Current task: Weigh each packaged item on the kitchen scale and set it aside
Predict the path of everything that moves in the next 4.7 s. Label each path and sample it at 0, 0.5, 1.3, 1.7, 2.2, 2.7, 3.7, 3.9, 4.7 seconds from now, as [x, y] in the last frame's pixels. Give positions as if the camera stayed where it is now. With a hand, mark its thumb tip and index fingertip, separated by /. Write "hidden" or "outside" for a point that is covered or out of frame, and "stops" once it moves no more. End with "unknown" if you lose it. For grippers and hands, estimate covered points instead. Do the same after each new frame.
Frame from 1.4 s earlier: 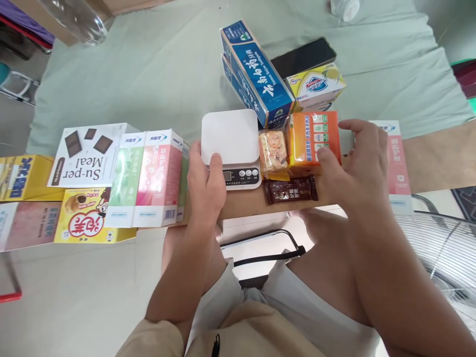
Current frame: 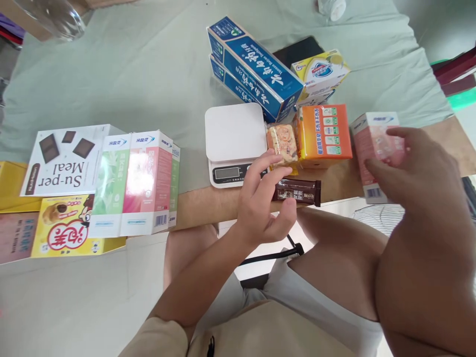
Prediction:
pink toothpaste box: [379, 155] [323, 152] [212, 147] [218, 141] [217, 141] [219, 133] [175, 174] [171, 181] [184, 181]
left hand: [292, 199]/[294, 174] [206, 197]/[205, 166] [236, 192]/[210, 152] [227, 185]/[211, 150] [240, 189]/[207, 148] [229, 179]/[212, 144] [43, 239]/outside [36, 212]/[33, 187] [72, 190]/[84, 178]

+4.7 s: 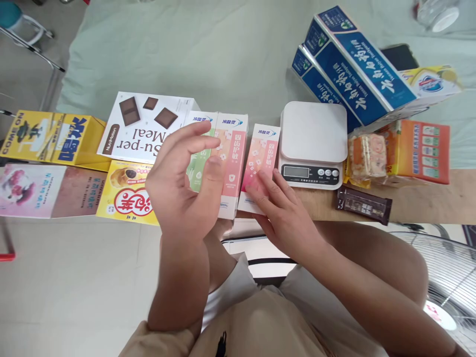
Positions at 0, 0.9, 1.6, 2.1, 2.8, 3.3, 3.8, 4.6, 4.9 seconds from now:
clear-wrapped orange snack cake: [369, 156] [369, 156] [369, 156] [369, 156] [369, 156] [369, 156] [398, 137] [298, 146] [298, 146]
left hand: [225, 153]/[228, 143] [286, 200]/[303, 190] [342, 194]/[319, 161] [343, 209]/[333, 177] [381, 254]/[389, 230] [373, 218]/[373, 208] [371, 226]/[372, 208] [230, 264]/[216, 272] [233, 251]/[235, 253]
right hand: [257, 208]/[245, 189] [300, 204]/[297, 186] [323, 203]/[320, 181] [322, 207]/[321, 179] [372, 201]/[384, 208] [369, 176]/[354, 159] [403, 152]/[393, 148] [235, 108]/[241, 118] [208, 123]/[226, 135]

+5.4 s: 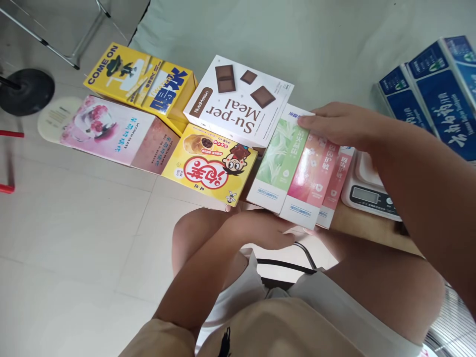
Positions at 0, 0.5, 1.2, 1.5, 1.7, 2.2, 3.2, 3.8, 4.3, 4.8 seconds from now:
clear-wrapped orange snack cake: hidden hidden [400, 143] [390, 149] [423, 129] [302, 111] stops
yellow sulfur soap packet: hidden hidden hidden hidden hidden hidden [431, 185] outside outside [426, 156]
left hand: [289, 232]/[299, 235] [298, 251]/[300, 239] outside outside outside/[458, 168] [345, 157]/[339, 143] [436, 249]/[418, 240] [467, 248]/[441, 237] [444, 201]/[425, 189] [427, 195]/[404, 158]
right hand: [294, 122]/[298, 138] [364, 141]/[342, 137] [407, 164]/[417, 148] [396, 168]/[399, 153] [417, 152]/[433, 128] [356, 100]/[342, 91] [424, 208]/[415, 198] outside outside [439, 180]/[432, 188]

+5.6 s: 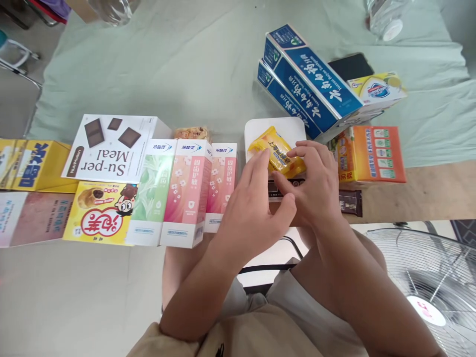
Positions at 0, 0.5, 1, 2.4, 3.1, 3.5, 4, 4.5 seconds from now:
yellow sulfur soap packet: [277, 152] [273, 152] [196, 113] [189, 127] stops
dark brown snack bar: [350, 203] [350, 203] hidden [335, 199] [338, 215] [296, 167] [273, 149] [273, 139]
left hand: [285, 195]/[270, 151] [221, 198]/[217, 153] [159, 186]/[167, 163] [329, 246]/[331, 224] [343, 252]/[338, 237] [282, 205]/[286, 217] [273, 177]/[271, 168] [269, 189]/[268, 167]
right hand: [275, 170]/[285, 157] [274, 168]/[281, 157] [202, 131]/[201, 121] [343, 214]/[342, 198] [341, 227]/[346, 216] [290, 188]/[301, 175] [290, 159]/[288, 157] [275, 161]/[278, 154]

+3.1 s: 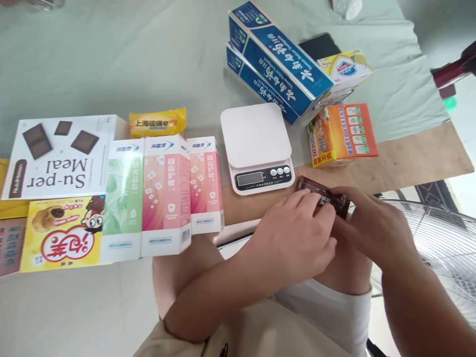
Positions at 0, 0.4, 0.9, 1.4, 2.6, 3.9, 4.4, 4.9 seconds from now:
dark brown snack bar: [323, 196] [278, 154] [253, 138] [252, 128] [198, 114] stops
orange soap multipack: [345, 133] [345, 133] [345, 133] [345, 133] [345, 133] [395, 110] [258, 118] [255, 123]
left hand: [330, 231]/[325, 217] [264, 193]/[270, 205] [255, 166]/[252, 158] [252, 179]/[249, 157] [233, 190]/[239, 175] [457, 218]/[374, 123] unknown
right hand: [327, 208]/[330, 196] [274, 176]/[283, 162] [270, 146]/[269, 145] [256, 150]/[259, 142] [218, 120]/[209, 122] unknown

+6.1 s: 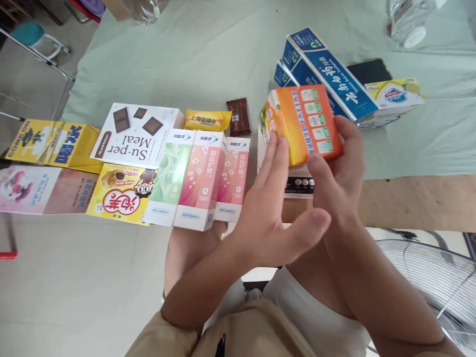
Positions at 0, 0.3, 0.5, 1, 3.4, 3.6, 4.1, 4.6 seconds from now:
orange soap multipack: [301, 124] [246, 81] [173, 24] [154, 64] [169, 90] stops
yellow and white Safeguard soap box: [395, 95] hidden hidden hidden [429, 85] outside [308, 145] [302, 145]

